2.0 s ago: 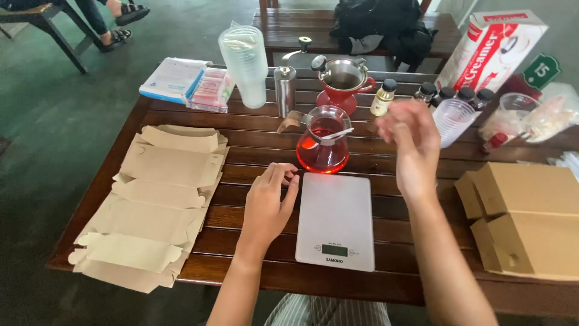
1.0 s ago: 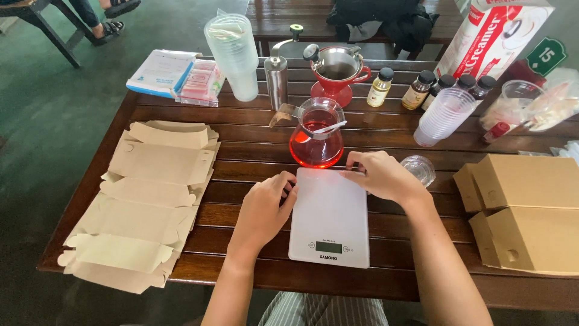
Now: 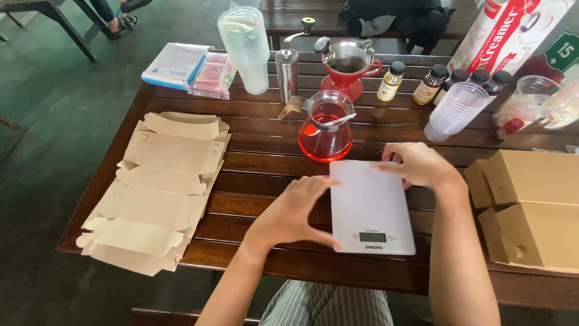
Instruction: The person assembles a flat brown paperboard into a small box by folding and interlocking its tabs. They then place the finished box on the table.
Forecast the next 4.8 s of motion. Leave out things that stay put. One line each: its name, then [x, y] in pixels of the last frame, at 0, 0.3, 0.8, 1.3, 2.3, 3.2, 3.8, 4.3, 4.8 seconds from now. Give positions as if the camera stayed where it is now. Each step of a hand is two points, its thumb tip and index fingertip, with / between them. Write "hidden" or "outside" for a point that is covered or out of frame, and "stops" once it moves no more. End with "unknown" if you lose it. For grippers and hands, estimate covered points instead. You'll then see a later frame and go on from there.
white digital kitchen scale: [370, 206] [383, 201] [390, 173] [388, 157] stops
brown paperboard box blank: [158, 182] [158, 182] [158, 182] [158, 182] [151, 188] [169, 195] [288, 243] [298, 245] [299, 244]
left hand: [343, 253]/[344, 186] [365, 249]/[367, 198] [371, 217]/[375, 171] [369, 195]/[372, 158] [200, 225]/[184, 209] [204, 227]/[206, 220] [325, 271]/[339, 266] [248, 187]/[238, 166] [249, 200]/[249, 189]
right hand: [378, 169]/[385, 167] [393, 164]/[403, 163] [407, 155]/[415, 142] [399, 158]/[405, 143] [407, 135]/[412, 134] [400, 130]/[400, 129] [317, 190]/[335, 185] [302, 205]/[288, 171] [298, 198]/[288, 169]

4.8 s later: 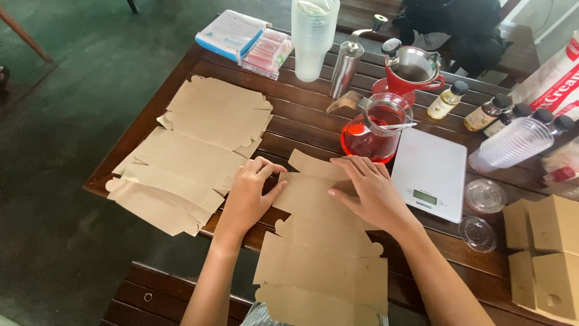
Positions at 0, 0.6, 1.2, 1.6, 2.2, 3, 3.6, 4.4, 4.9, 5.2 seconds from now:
brown paperboard box blank: [324, 239] [325, 237] [327, 239] [323, 234] [323, 232] [324, 234] [323, 234] [317, 222] stops
glass carafe with red liquid: [374, 130] [380, 118] stops
left hand: [285, 184]/[287, 174] [290, 192]/[288, 172] [291, 203]/[284, 174] [288, 198]/[293, 163] [292, 193]/[296, 188] [295, 193]/[298, 187] [293, 193]/[300, 177] [278, 184]/[275, 185] [265, 180]/[279, 180] [268, 170]/[284, 162]
right hand: [335, 194]/[331, 163] [343, 176]/[343, 156] [351, 180]/[352, 170] [349, 184]/[348, 187] [305, 219]/[300, 184] [344, 221]/[339, 183] [349, 189]/[345, 182] [351, 179]/[337, 183] [345, 237]/[328, 227] [333, 240]/[321, 221]

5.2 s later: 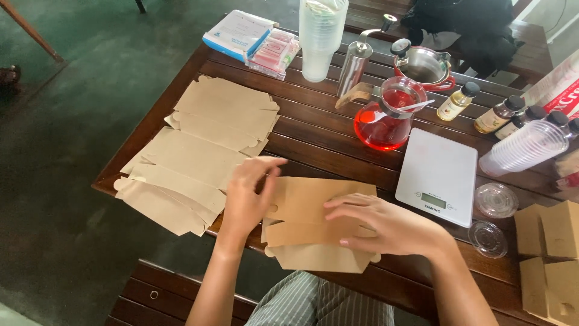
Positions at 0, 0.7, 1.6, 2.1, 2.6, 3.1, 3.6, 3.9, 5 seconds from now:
brown paperboard box blank: [321, 222] [319, 221] [321, 223] [323, 224] [322, 210] [315, 190] [314, 185] stops
left hand: [273, 172]/[290, 164] [300, 195]/[305, 185] [284, 210]/[292, 187] [304, 253]/[300, 208] [270, 165]/[278, 150] [322, 273]/[324, 240] [306, 243]/[307, 236] [295, 228]/[291, 212] [287, 231]/[278, 210]
right hand: [339, 243]/[327, 224] [312, 228]/[308, 189] [354, 246]/[349, 188] [357, 251]/[342, 185] [355, 194]/[354, 179] [347, 267]/[323, 223] [330, 243]/[337, 243] [340, 221]/[358, 226] [336, 239]/[340, 211]

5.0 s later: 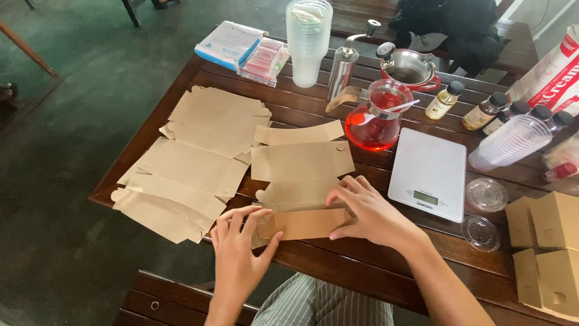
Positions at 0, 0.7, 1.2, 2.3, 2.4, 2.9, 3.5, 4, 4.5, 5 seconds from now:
brown paperboard box blank: [303, 188] [303, 190] [304, 200] [306, 183] [306, 183] [307, 182] [307, 183] [313, 210] [319, 228] [327, 245]
left hand: [281, 233]/[272, 213] [268, 240]/[263, 219] [274, 247]/[271, 223] [278, 212]/[272, 193] [280, 213]/[271, 194] [274, 214]/[267, 189] [266, 216]/[266, 194] [275, 241]/[273, 251] [264, 251]/[276, 245] [261, 214]/[269, 211]
right hand: [329, 239]/[333, 212] [349, 246]/[348, 218] [340, 240]/[338, 233] [299, 241]/[284, 207] [302, 248]/[286, 208] [340, 257]/[315, 212] [368, 214]/[360, 209] [375, 175]/[376, 183] [348, 199]/[350, 180] [346, 205]/[328, 185]

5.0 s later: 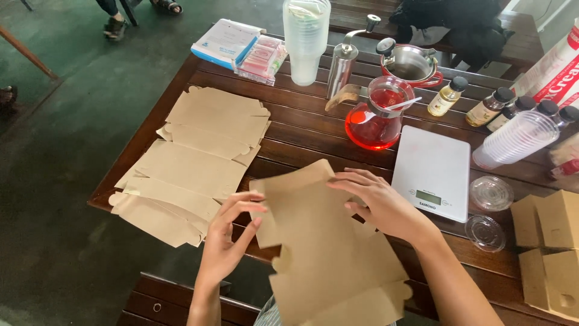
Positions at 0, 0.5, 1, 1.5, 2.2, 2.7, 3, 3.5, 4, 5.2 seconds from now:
brown paperboard box blank: [327, 248] [341, 263] [340, 264] [341, 267] [343, 266] [346, 265] [349, 253] stops
left hand: [260, 217]/[267, 214] [292, 217]/[293, 187] [294, 218]/[297, 206] [290, 217]/[295, 199] [287, 219]/[300, 203] [284, 214]/[288, 200] [284, 216]/[279, 185] [289, 222]/[290, 204] [288, 224]/[290, 216] [275, 265]/[285, 245]
right hand: [347, 206]/[328, 186] [341, 213]/[312, 212] [328, 228]/[307, 223] [332, 224]/[306, 204] [341, 230]/[330, 207] [343, 216]/[328, 193] [337, 199]/[323, 192] [316, 223]/[308, 214] [305, 237]/[295, 217] [345, 238]/[330, 219]

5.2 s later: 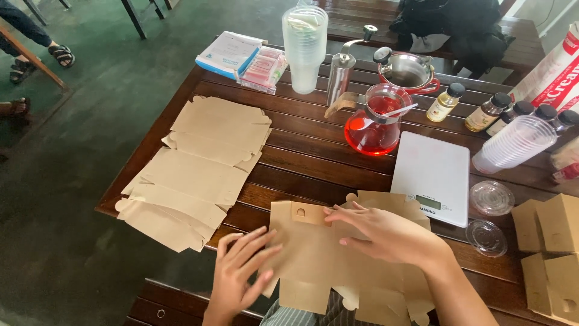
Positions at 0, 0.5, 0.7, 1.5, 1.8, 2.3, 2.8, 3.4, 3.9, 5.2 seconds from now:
brown paperboard box blank: [347, 255] [347, 256] [347, 256] [340, 250] [340, 250] [340, 250] [339, 250] [337, 248] [331, 250] [325, 245]
left hand: [273, 268]/[283, 248] [271, 285]/[274, 267] [274, 267]/[266, 266] [264, 241]/[247, 221] [250, 238]/[237, 222] [274, 269]/[277, 263] [294, 246]/[281, 218] [316, 257]/[283, 210] [272, 237]/[260, 210] [305, 260]/[297, 265]
right hand: [342, 242]/[328, 223] [343, 241]/[328, 220] [340, 234]/[329, 214] [331, 238]/[313, 215] [332, 240]/[313, 217] [329, 243]/[312, 219] [330, 245]/[313, 218] [327, 245]/[311, 219] [325, 245]/[308, 220] [341, 205]/[347, 207]

